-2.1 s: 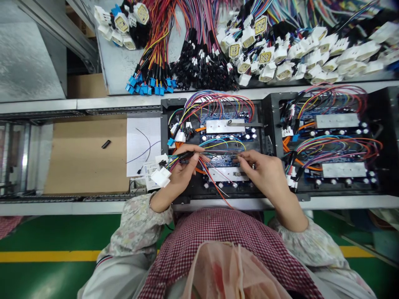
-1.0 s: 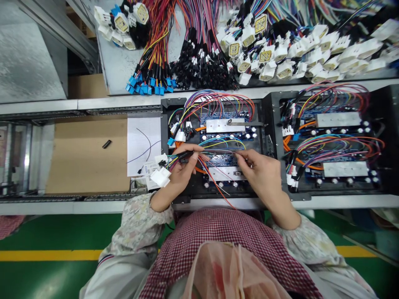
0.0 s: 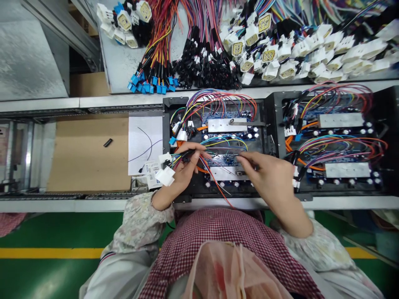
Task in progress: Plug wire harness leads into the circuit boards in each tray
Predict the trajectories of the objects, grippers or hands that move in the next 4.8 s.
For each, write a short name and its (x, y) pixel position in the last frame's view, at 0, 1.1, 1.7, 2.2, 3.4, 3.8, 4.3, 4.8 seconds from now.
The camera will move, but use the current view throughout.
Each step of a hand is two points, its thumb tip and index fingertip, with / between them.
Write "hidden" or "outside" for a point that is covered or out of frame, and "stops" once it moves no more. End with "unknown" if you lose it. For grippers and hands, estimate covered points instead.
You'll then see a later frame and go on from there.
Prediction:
wire harness with white connectors: (181, 159) (181, 160) (177, 157) (176, 156) (180, 158) (180, 156) (192, 158) (195, 148)
left hand: (203, 152)/(204, 152) (201, 152)/(203, 149) (201, 150)/(201, 147) (203, 150)/(202, 147) (199, 150)/(200, 146) (198, 150)/(200, 145) (183, 154)/(199, 144) (183, 155)/(197, 141)
right hand: (240, 157)/(238, 156) (217, 160)/(212, 160) (258, 182)/(267, 194) (263, 162)/(262, 162) (211, 159)/(209, 160) (220, 182)/(225, 186) (237, 158)/(234, 157) (250, 152)/(249, 148)

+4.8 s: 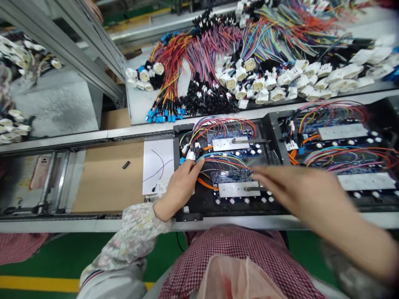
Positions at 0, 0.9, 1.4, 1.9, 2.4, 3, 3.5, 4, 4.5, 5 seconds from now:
wire harness with black connectors: hidden (209, 188) (218, 189) (206, 188) (198, 176) (195, 177) stops
left hand: (192, 172)/(204, 159) (187, 179)/(209, 179) (236, 198)/(243, 192) (226, 195)/(228, 192) (213, 180)/(220, 175) (213, 177)/(219, 174) (211, 173)/(215, 169) (214, 175)/(217, 169) (210, 173)/(214, 166) (209, 173)/(213, 169)
right hand: (252, 167)/(252, 162) (235, 191)/(227, 184) (240, 201)/(231, 202) (240, 200)/(235, 200) (262, 179)/(259, 176) (260, 176)/(260, 175) (255, 188)/(254, 190) (252, 174)/(250, 174) (244, 184)/(244, 181) (230, 176)/(229, 174)

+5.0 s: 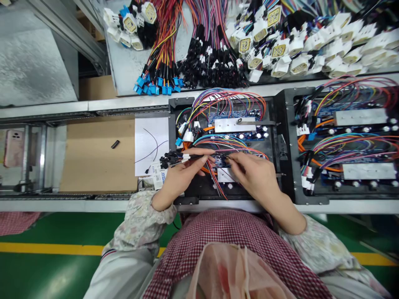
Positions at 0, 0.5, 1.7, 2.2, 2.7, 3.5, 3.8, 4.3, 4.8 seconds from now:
right hand: (231, 162)/(229, 160) (229, 161)/(227, 160) (228, 162)/(226, 160) (238, 174)/(243, 178) (232, 163)/(229, 162) (243, 165)/(241, 164) (238, 164)/(237, 165) (229, 175)/(227, 172) (232, 166)/(230, 163)

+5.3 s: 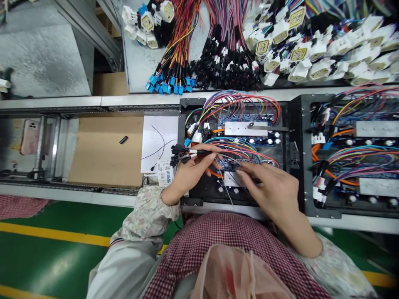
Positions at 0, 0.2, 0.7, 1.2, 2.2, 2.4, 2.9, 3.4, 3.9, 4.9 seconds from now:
wire harness with black connectors: (199, 153) (198, 152) (197, 154) (196, 153) (213, 153) (214, 154) hidden hidden hidden hidden
wire harness with blue connector: hidden hidden hidden hidden hidden hidden hidden hidden (284, 227) (192, 160)
left hand: (218, 154)/(220, 152) (218, 153)/(221, 150) (218, 152)/(221, 151) (218, 152)/(221, 151) (199, 161)/(217, 150) (201, 159)/(217, 148) (185, 102)/(181, 93) (156, 46)/(158, 49) (279, 241)/(293, 217) (214, 163)/(216, 154)
right hand: (238, 174)/(238, 168) (244, 184)/(247, 188) (249, 170)/(247, 169) (249, 171)/(247, 170) (244, 169)/(241, 167) (242, 169)/(239, 167) (265, 187)/(261, 178) (269, 194)/(260, 187) (309, 244)/(290, 241) (290, 169)/(286, 168)

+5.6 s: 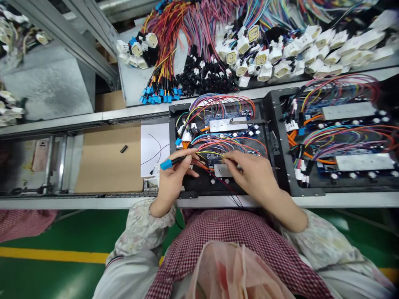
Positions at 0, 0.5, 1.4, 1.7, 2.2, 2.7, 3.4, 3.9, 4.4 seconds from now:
wire harness with blue connector: (179, 159) (181, 161) (181, 161) (181, 161) (182, 160) (195, 166) (195, 158) hidden hidden
black tray with two circuit boards: (223, 146) (223, 146) (223, 146) (223, 146) (223, 146) (223, 146) (223, 146) (222, 148) (132, 164)
black tray with two circuit boards: (342, 137) (342, 137) (342, 137) (342, 137) (342, 137) (342, 137) (342, 137) (342, 137) (218, 147)
black tray with two circuit boards: outside outside outside outside outside outside outside outside (363, 140)
left hand: (193, 158)/(196, 151) (191, 159)/(196, 152) (191, 158)/(197, 155) (193, 158)/(195, 152) (195, 157)/(195, 156) (205, 180)/(204, 162) (197, 169)/(200, 164) (197, 176)/(200, 170) (256, 212)/(270, 200)
right hand: (223, 162)/(220, 162) (214, 161)/(213, 161) (227, 180)/(237, 189) (281, 158)/(279, 158) (258, 174)/(259, 170) (272, 160)/(264, 158) (329, 153)/(322, 146) outside (341, 197)/(317, 189)

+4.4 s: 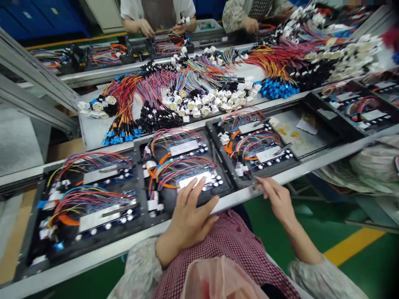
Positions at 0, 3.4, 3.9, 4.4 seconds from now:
black tray with two circuit boards: (182, 170) (189, 171) (202, 166) (180, 176)
black tray with two circuit boards: (254, 145) (252, 144) (216, 149) (233, 155)
left hand: (213, 214)/(217, 199) (172, 210)/(179, 186) (177, 216)/(184, 192) (149, 228)/(153, 200)
right hand: (262, 183)/(253, 183) (239, 187)/(249, 174) unknown

